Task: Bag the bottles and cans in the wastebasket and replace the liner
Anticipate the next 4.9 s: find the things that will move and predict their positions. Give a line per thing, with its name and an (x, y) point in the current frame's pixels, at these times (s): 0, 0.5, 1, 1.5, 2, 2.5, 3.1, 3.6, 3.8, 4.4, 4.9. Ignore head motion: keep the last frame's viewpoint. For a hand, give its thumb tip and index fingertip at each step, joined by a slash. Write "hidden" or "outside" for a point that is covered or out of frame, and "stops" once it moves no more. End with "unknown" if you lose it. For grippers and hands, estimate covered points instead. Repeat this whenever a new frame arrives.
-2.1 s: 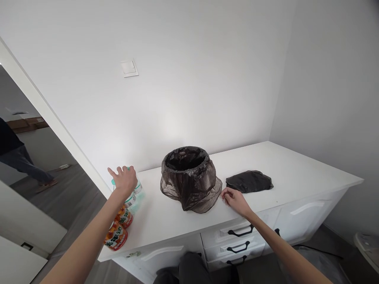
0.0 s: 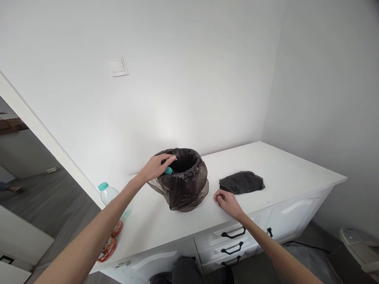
clear plastic bottle with teal cap: (113, 200) (113, 200) (113, 200) (126, 154) (180, 166) (180, 173) hidden hidden hidden hidden hidden
orange soda can: (117, 228) (117, 228) (117, 228) (117, 228) (117, 228) (117, 228) (112, 227) (122, 171) (156, 158) (175, 170) (175, 170)
orange soda can: (107, 249) (107, 249) (107, 249) (107, 249) (107, 249) (107, 249) (107, 249) (107, 249) (107, 249) (107, 249) (117, 189)
left hand: (176, 159)/(177, 161) (155, 163)/(159, 168) (115, 187)/(113, 181) (113, 154)/(114, 143) (186, 167)/(188, 155) (117, 180)/(120, 172) (116, 220)/(110, 206) (119, 177)/(108, 167) (154, 159)/(146, 149) (108, 223)/(101, 215) (118, 198)/(101, 186)

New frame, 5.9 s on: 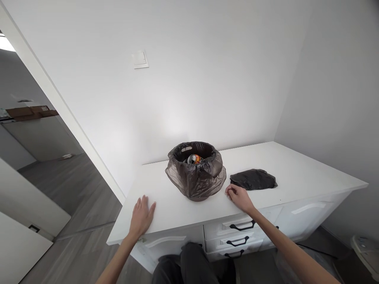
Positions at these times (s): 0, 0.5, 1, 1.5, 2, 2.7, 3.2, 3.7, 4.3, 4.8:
translucent black trash bag (old liner): (196, 173) (196, 173) (196, 173) (196, 173) (196, 173) (194, 154) (194, 142) (190, 136) (189, 128) (169, 97)
left hand: (153, 202)/(148, 196) (154, 206)/(148, 198) (156, 208)/(153, 196) (157, 207)/(155, 194) (160, 187)/(164, 184) (174, 136)/(171, 136) (173, 123)/(169, 122) (167, 128)/(162, 127) (168, 109)/(164, 111) (115, 79)/(111, 78)
right hand: (230, 192)/(227, 195) (229, 191)/(227, 193) (229, 190)/(228, 192) (229, 189)/(228, 191) (224, 179)/(222, 183) (218, 131)/(220, 132) (216, 129)/(222, 126) (212, 123)/(214, 119) (206, 98)/(212, 97) (214, 38)/(220, 51)

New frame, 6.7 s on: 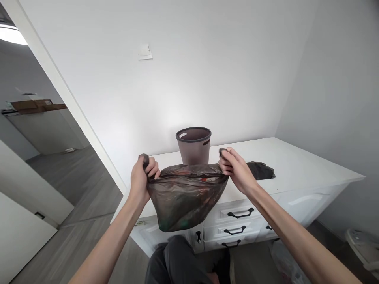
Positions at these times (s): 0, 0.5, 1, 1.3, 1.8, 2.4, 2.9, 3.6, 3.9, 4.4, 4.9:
translucent black trash bag (old liner): (185, 194) (184, 201) (188, 191) (196, 193) (197, 193) (191, 201) (189, 200) (186, 203) (185, 204) (190, 202) (190, 204)
left hand: (148, 154)/(145, 169) (178, 178)/(172, 159) (166, 163)/(169, 165) (164, 161)/(163, 168) (166, 161)/(165, 165) (187, 170)/(183, 169) (182, 167)/(182, 176) (182, 185)/(183, 167) (185, 188)/(178, 167) (183, 182)/(187, 186) (185, 175)/(184, 184)
right hand: (223, 151)/(226, 158) (170, 170)/(173, 177) (222, 149)/(226, 155) (234, 160)/(233, 160) (222, 180)/(215, 164) (186, 170)/(189, 179) (197, 158)/(193, 164) (173, 181)/(170, 185) (177, 164)/(175, 176) (190, 176)/(189, 184) (200, 178)/(191, 174)

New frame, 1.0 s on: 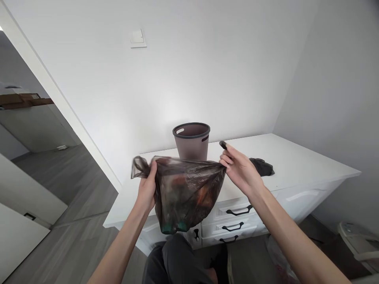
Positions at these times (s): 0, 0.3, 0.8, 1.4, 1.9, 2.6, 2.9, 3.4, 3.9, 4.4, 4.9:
translucent black trash bag (old liner): (187, 192) (195, 194) (195, 193) (190, 202) (187, 201) (184, 205) (183, 206) (188, 203) (188, 206) (185, 208) (182, 204)
left hand: (161, 162)/(165, 163) (159, 159)/(159, 167) (161, 159)/(160, 164) (185, 169)/(180, 168) (179, 165)/(179, 176) (179, 185)/(180, 166) (183, 189)/(175, 166) (180, 181)/(184, 186) (182, 174)/(181, 185) (178, 164)/(184, 167) (163, 167)/(168, 173)
right hand: (224, 146)/(228, 152) (236, 157)/(234, 158) (222, 179)/(214, 162) (184, 168)/(187, 178) (196, 156)/(191, 162) (170, 181)/(166, 185) (174, 162)/(171, 175) (188, 176)/(187, 184) (199, 177)/(189, 173) (194, 178)/(183, 178) (211, 199)/(207, 201)

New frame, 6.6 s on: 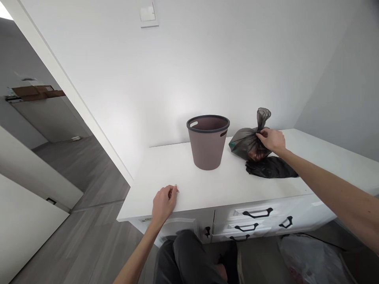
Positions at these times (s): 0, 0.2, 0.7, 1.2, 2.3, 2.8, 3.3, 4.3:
right hand: (257, 134)/(259, 134) (257, 137)/(258, 138) (248, 177)/(243, 170) (236, 181)/(233, 173) (236, 179)/(232, 170) (237, 177)/(232, 169) (237, 177)/(232, 170) (252, 179)/(248, 171)

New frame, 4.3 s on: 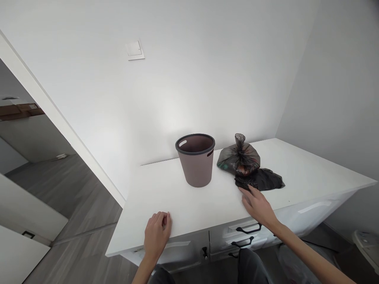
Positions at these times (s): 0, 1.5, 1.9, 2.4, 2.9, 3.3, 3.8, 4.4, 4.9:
translucent black trash bag (new liner): (260, 180) (196, 237) (190, 222) (191, 181) (192, 192) (181, 183) (180, 189) (175, 205) (184, 144)
left hand: (170, 215)/(168, 224) (181, 229)/(182, 227) (175, 213)/(176, 219) (174, 188)/(181, 177) (184, 201)/(189, 193) (159, 197)/(154, 184) unknown
right hand: (244, 196)/(240, 188) (218, 210)/(204, 202) (206, 211)/(210, 195) (195, 172)/(208, 178) (213, 169)/(219, 172) (231, 167)/(238, 174) (252, 171)/(255, 173) (176, 196)/(164, 195) (194, 138)/(195, 132)

